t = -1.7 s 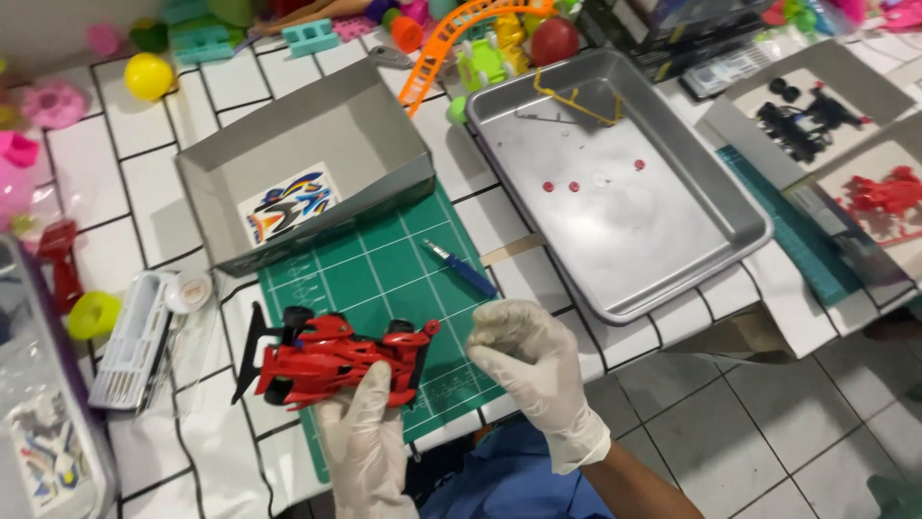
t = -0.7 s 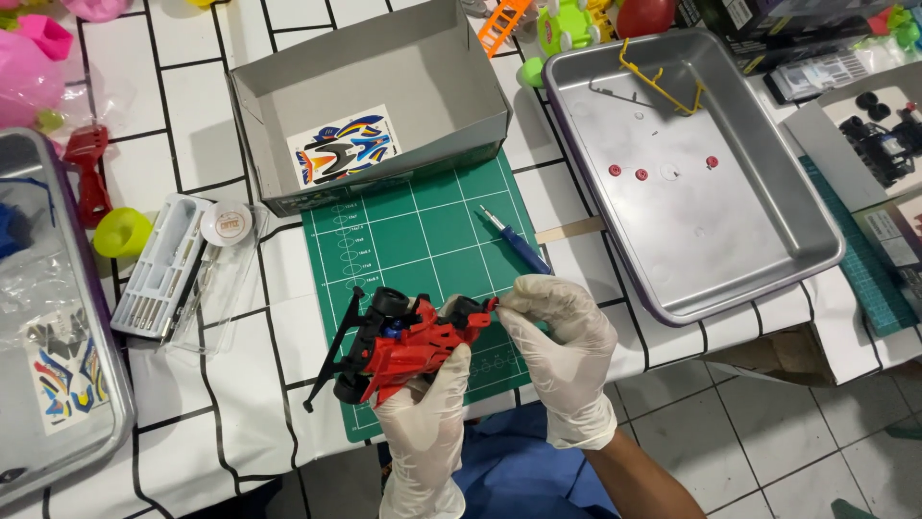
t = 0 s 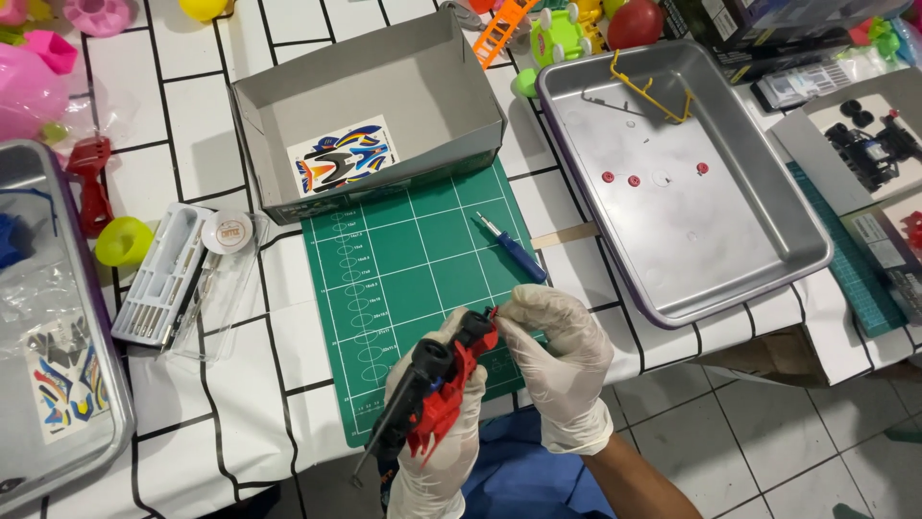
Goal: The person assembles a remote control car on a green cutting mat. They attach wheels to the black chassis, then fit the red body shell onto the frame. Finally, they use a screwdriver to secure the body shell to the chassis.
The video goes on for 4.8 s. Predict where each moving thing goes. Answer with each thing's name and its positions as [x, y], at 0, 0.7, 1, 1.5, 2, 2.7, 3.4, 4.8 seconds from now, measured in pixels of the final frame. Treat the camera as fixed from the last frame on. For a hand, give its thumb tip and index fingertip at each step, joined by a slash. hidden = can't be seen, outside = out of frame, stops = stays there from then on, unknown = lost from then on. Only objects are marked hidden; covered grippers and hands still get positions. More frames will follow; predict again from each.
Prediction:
red and black toy car: [436, 389] [479, 420] [493, 431] [515, 442] [509, 436] [509, 432] [496, 429] [349, 350]
small red guide roller: [493, 313] [503, 314] [505, 320] [513, 333] [507, 324] [511, 326] [508, 321] [452, 296]
left hand: [457, 373]/[445, 335] [479, 386]/[483, 360] [487, 387]/[476, 330] [516, 418]/[494, 366] [506, 397]/[482, 352] [504, 400]/[482, 349] [488, 384]/[478, 340] [409, 342]/[360, 324]
right hand: [499, 323]/[521, 294] [511, 325]/[530, 295] [512, 330]/[530, 300] [519, 335]/[522, 305] [516, 335]/[529, 302] [521, 335]/[533, 309] [520, 326]/[528, 295] [493, 306]/[490, 272]

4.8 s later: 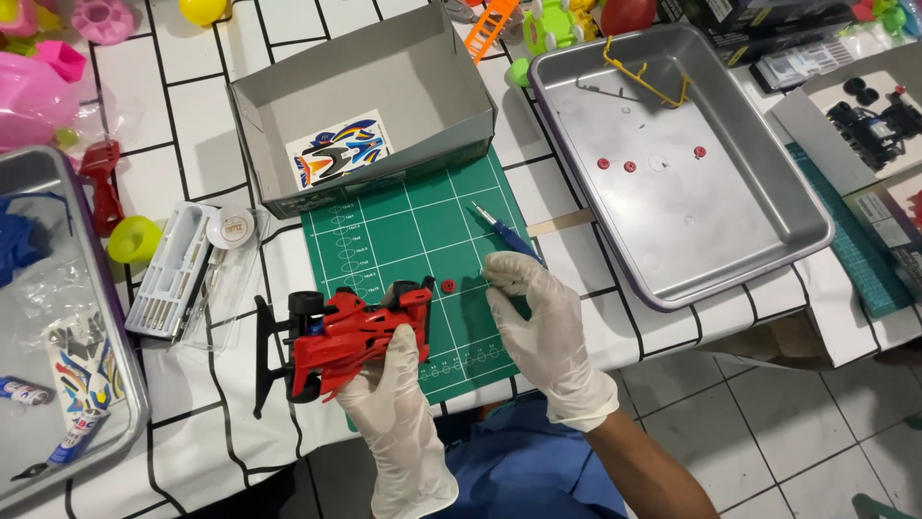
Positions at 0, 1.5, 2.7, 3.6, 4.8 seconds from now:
red and black toy car: [349, 339] [358, 333] [357, 323] [354, 320] [348, 318]
left hand: [407, 331]/[360, 314] [412, 336]/[378, 318] [413, 330]/[385, 315] [405, 328]/[373, 305] [393, 332]/[370, 326]
right hand: [489, 294]/[485, 261] [453, 293]/[457, 272] [453, 293]/[459, 281] [459, 277]/[454, 263] [474, 292]/[458, 279]

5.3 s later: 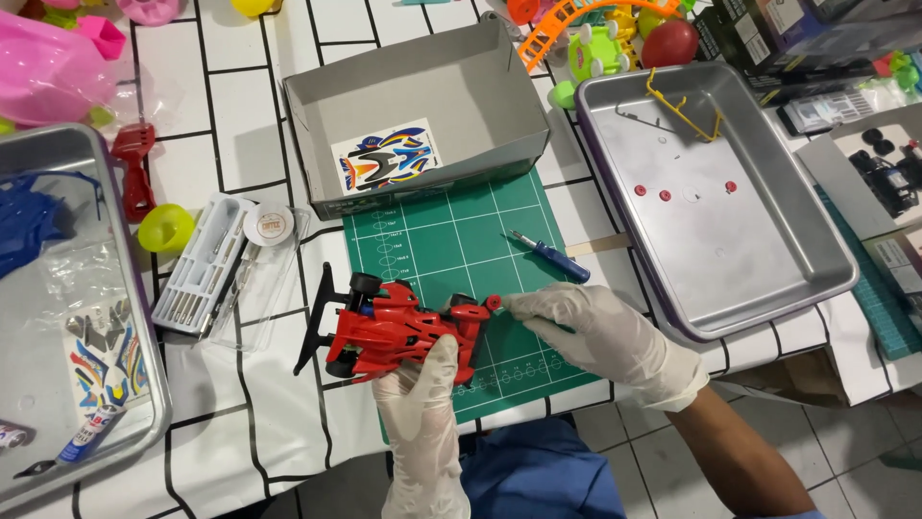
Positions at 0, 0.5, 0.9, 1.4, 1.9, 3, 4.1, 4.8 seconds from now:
red and black toy car: [393, 330] [399, 331] [410, 336] [418, 352] [425, 361] [443, 392] [467, 403] [469, 406]
small red guide roller: [493, 303] [495, 302] [504, 306] [508, 310] [513, 313] stops
left hand: [450, 342]/[410, 313] [453, 346]/[415, 318] [465, 348]/[429, 317] [479, 359]/[437, 327] [484, 362]/[435, 317] [464, 379]/[449, 364] [480, 385]/[474, 342] [473, 378]/[472, 332]
right hand: [522, 327]/[508, 305] [528, 332]/[527, 310] [527, 313]/[548, 272] [518, 324]/[556, 288] [519, 323]/[553, 296] [523, 317]/[575, 305] [519, 318]/[558, 298] [523, 322]/[558, 296]

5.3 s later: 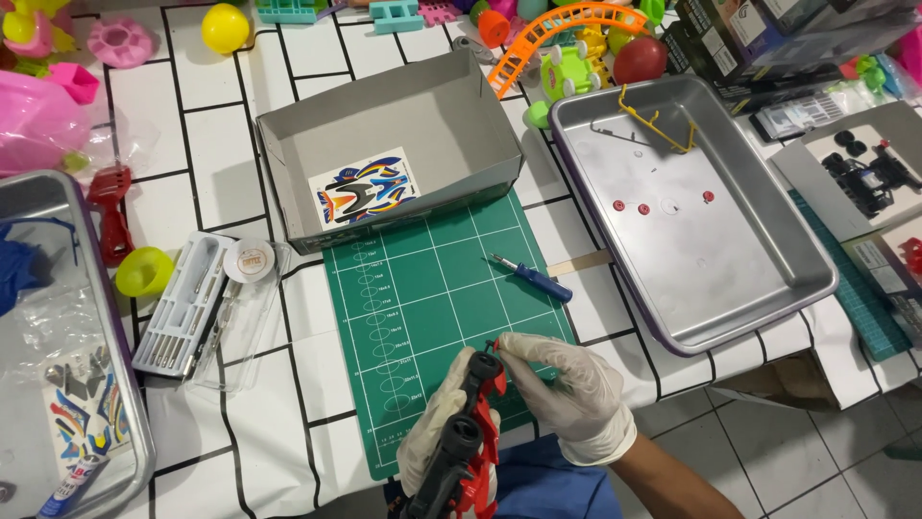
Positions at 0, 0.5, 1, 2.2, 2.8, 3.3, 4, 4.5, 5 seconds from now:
red and black toy car: [465, 440] [483, 440] [498, 445] [464, 433] [347, 366] [343, 375] [357, 386] [389, 408] [397, 436]
blue-handled screwdriver: [533, 277] [533, 277] [533, 277] [533, 277] [546, 312] [499, 369] [493, 357] [498, 357] [515, 360]
small red guide roller: [496, 345] [496, 343] [504, 345] [487, 338] [448, 321] [427, 323] [432, 327] [440, 329] [446, 335]
left hand: [468, 409]/[459, 367] [483, 415]/[475, 376] [490, 397]/[478, 351] [475, 404]/[456, 371] [413, 361]/[358, 318] [411, 360]/[378, 331] [386, 367]/[393, 330] [441, 365]/[419, 356] [441, 379]/[434, 380]
right hand: [502, 352]/[546, 332] [503, 351]/[521, 340] [517, 354]/[531, 355] [522, 332]/[530, 318] [540, 322]/[533, 291] [488, 374]/[488, 359] [484, 367]/[478, 349] [484, 366]/[487, 339] [498, 364]/[491, 351]

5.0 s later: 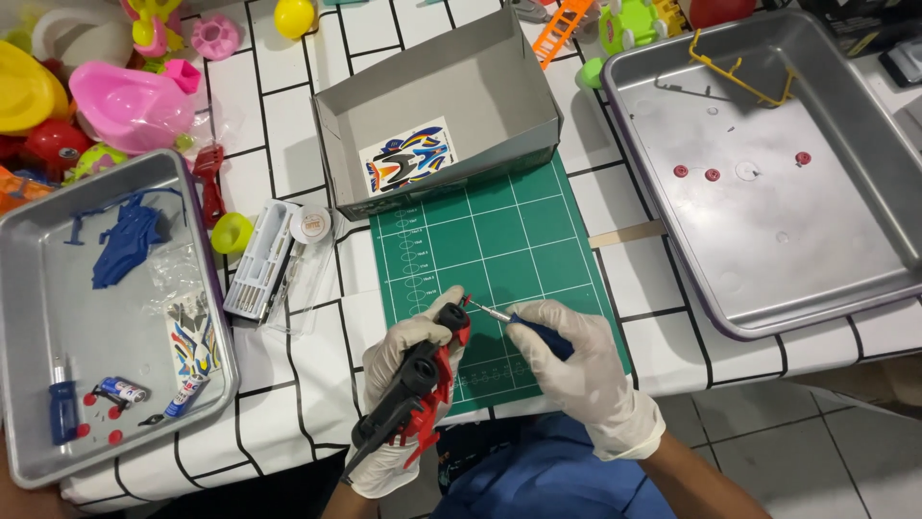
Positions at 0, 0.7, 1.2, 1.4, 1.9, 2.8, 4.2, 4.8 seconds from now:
red and black toy car: [413, 388] [406, 391] [416, 407] [406, 405] [415, 397] [410, 394] stops
blue-handled screwdriver: [529, 329] [511, 331] [520, 330] [504, 328] [520, 320] [517, 319] [516, 327] [510, 314]
left hand: [460, 341]/[449, 341] [452, 349]/[440, 347] [440, 359]/[441, 357] [438, 357]/[439, 354] [443, 358]/[449, 351] [442, 352]/[443, 349] stops
right hand: [512, 331]/[508, 318] [503, 338]/[507, 314] [502, 342]/[506, 341] [499, 337]/[498, 309] [509, 325]/[494, 329] [511, 318]/[492, 334] [503, 339]/[497, 309] [512, 304]/[499, 347]

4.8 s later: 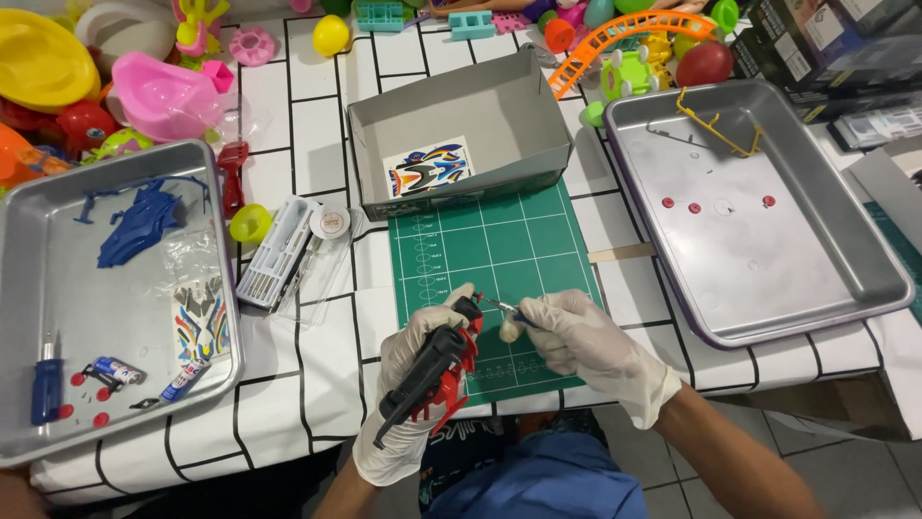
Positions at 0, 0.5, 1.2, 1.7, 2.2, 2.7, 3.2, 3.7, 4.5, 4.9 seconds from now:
red and black toy car: [432, 369] [431, 369] [410, 333] [417, 299] [428, 301] [462, 350] [457, 404] [480, 432] [454, 449] [456, 439]
blue-handled screwdriver: [519, 314] [524, 322] [530, 305] [554, 299] stops
small red guide roller: [477, 297] [476, 299] [470, 290] [494, 297] [507, 289] [537, 290] [509, 315] [515, 329] [497, 337] [498, 334]
small red guide roller: [693, 208] [693, 208] [693, 208] [693, 208] [693, 208] [641, 285] [565, 400] [562, 399] stops
left hand: [463, 334]/[462, 327] [466, 337]/[461, 328] [459, 325]/[432, 295] [417, 284]/[437, 270] [449, 310]/[428, 290] [493, 344]/[451, 315] [487, 404]/[433, 374] outside/[467, 506] [483, 509]/[448, 484] unknown
right hand: [526, 300]/[510, 341] [512, 329]/[507, 302] [541, 306]/[524, 324] [655, 270]/[635, 233] [729, 192]/[703, 181] [714, 287]/[704, 262] [580, 400]/[568, 395] [577, 394]/[568, 391] [565, 398]/[555, 393] [568, 398]/[560, 393]

